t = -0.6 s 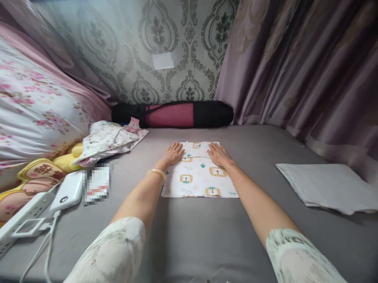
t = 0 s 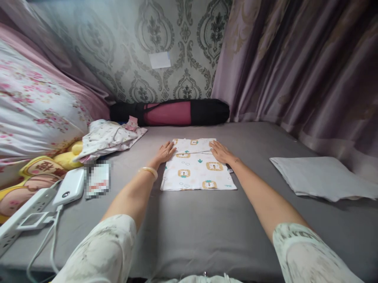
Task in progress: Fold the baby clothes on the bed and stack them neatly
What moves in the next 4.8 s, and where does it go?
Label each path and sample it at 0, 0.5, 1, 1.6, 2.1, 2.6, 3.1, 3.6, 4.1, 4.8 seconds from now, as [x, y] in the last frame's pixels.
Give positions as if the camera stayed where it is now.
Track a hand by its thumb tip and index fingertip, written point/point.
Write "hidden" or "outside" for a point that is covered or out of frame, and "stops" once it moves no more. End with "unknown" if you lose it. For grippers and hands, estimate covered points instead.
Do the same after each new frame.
white lion-print baby garment: [197, 164] [197, 164] [196, 165] [196, 165] [196, 164] [197, 166] [197, 161] [197, 156] stops
left hand: [175, 148]/[173, 143] [163, 160]/[159, 151] [174, 184]/[175, 181] [171, 187]/[168, 191] [167, 183]/[175, 182] [164, 188]/[173, 185] [168, 165]/[169, 165] [171, 149]/[173, 149] [172, 143]/[173, 144] [172, 144]/[171, 145]
right hand: [212, 150]/[210, 144] [225, 161]/[224, 151] [228, 187]/[224, 185] [228, 187]/[225, 189] [230, 183]/[222, 183] [242, 185]/[227, 184] [232, 165]/[223, 165] [222, 148]/[219, 147] [218, 144]/[217, 143] [220, 143]/[220, 142]

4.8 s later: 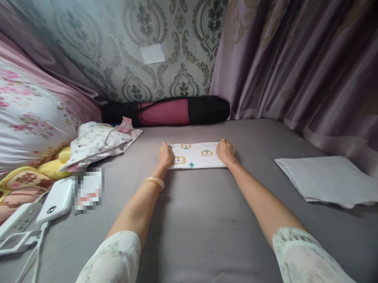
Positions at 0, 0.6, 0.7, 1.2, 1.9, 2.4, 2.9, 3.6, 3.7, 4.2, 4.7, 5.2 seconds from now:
left hand: [169, 146]/[169, 147] [188, 147]/[186, 140] [191, 151]/[191, 143] [191, 153]/[188, 146] [179, 151]/[172, 146] [180, 148]/[172, 143] [182, 152]/[177, 147] [189, 154]/[185, 146] [190, 152]/[186, 145] [195, 155]/[192, 148] [178, 150]/[179, 143] [168, 145]/[170, 139]
right hand: [220, 144]/[220, 142] [203, 144]/[202, 138] [195, 151]/[192, 144] [194, 154]/[192, 148] [210, 149]/[215, 144] [208, 147]/[212, 139] [205, 151]/[208, 145] [200, 152]/[202, 146] [200, 152]/[201, 145] unknown

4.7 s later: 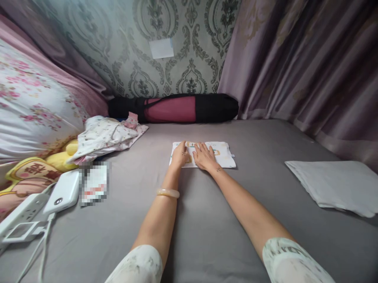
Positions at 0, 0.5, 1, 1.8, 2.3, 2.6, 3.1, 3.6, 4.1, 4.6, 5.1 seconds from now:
left hand: [184, 147]/[185, 141] [174, 142]/[176, 136] [169, 143]/[169, 138] [164, 144]/[165, 139] [160, 143]/[162, 139] [167, 142]/[170, 138] [177, 145]/[180, 139] [175, 141]/[176, 138] [178, 142]/[179, 140] [182, 145]/[183, 143] [180, 146]/[181, 144]
right hand: [193, 152]/[195, 144] [186, 150]/[188, 143] [180, 150]/[182, 142] [173, 152]/[176, 145] [168, 153]/[169, 147] [180, 150]/[182, 144] [193, 148]/[194, 141] [203, 149]/[203, 142] [209, 150]/[209, 143] [214, 149]/[216, 143] [216, 146]/[215, 144]

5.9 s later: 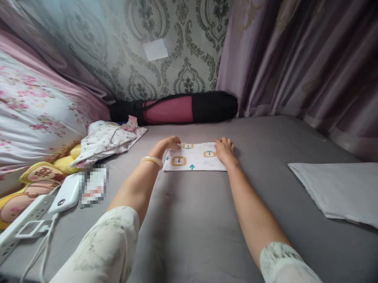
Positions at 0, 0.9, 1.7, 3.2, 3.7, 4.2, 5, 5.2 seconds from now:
left hand: [179, 149]/[181, 146] [174, 140]/[175, 139] [171, 160]/[179, 159] [196, 153]/[195, 146] [195, 152]/[190, 147] [187, 150]/[182, 147] [184, 151]/[179, 146] [184, 151]/[179, 146]
right hand: [217, 145]/[215, 144] [221, 136]/[217, 133] [229, 159]/[220, 159] [197, 154]/[197, 147] [202, 151]/[204, 145] [211, 149]/[215, 145] [213, 148]/[219, 144] [213, 148]/[218, 144]

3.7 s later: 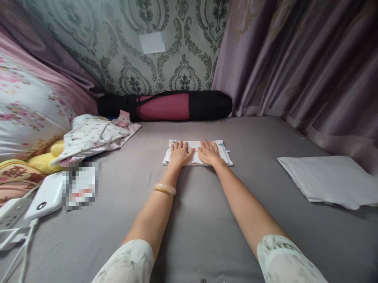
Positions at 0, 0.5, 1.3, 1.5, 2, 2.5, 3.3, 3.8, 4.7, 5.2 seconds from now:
left hand: [193, 149]/[187, 144] [185, 147]/[179, 144] [182, 147]/[177, 143] [182, 147]/[177, 143] [185, 147]/[180, 143] [188, 147]/[183, 141] [195, 150]/[192, 144] [195, 150]/[194, 143] [181, 144]/[185, 138] [172, 143]/[175, 137]
right hand: [200, 148]/[202, 142] [209, 145]/[211, 142] [210, 145]/[215, 141] [211, 145]/[215, 141] [207, 146]/[210, 141] [203, 145]/[205, 140] [201, 148]/[201, 143] [200, 149]/[200, 142] [190, 148]/[191, 141] [185, 149]/[188, 143]

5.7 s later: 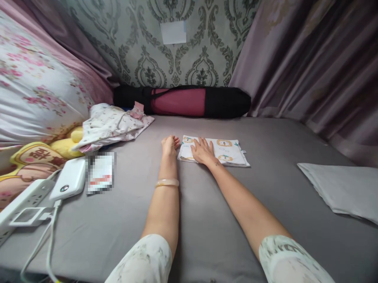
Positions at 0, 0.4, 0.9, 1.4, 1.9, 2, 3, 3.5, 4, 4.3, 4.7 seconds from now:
left hand: [175, 137]/[174, 137] [174, 137]/[174, 137] [170, 138]/[172, 136] [171, 136]/[172, 135] [174, 136]/[175, 135] [175, 135]/[176, 135] [180, 135]/[182, 135] [183, 135]/[185, 136] [184, 135]/[186, 136] [184, 135]/[186, 136] [179, 137]/[181, 138]
right hand: [192, 146]/[194, 140] [187, 143]/[189, 138] [182, 143]/[184, 137] [180, 144]/[182, 138] [186, 146]/[188, 140] [187, 144]/[189, 138] [209, 146]/[212, 141] [217, 146]/[217, 141] [221, 147]/[219, 142] [227, 147]/[227, 142] [228, 148]/[227, 142]

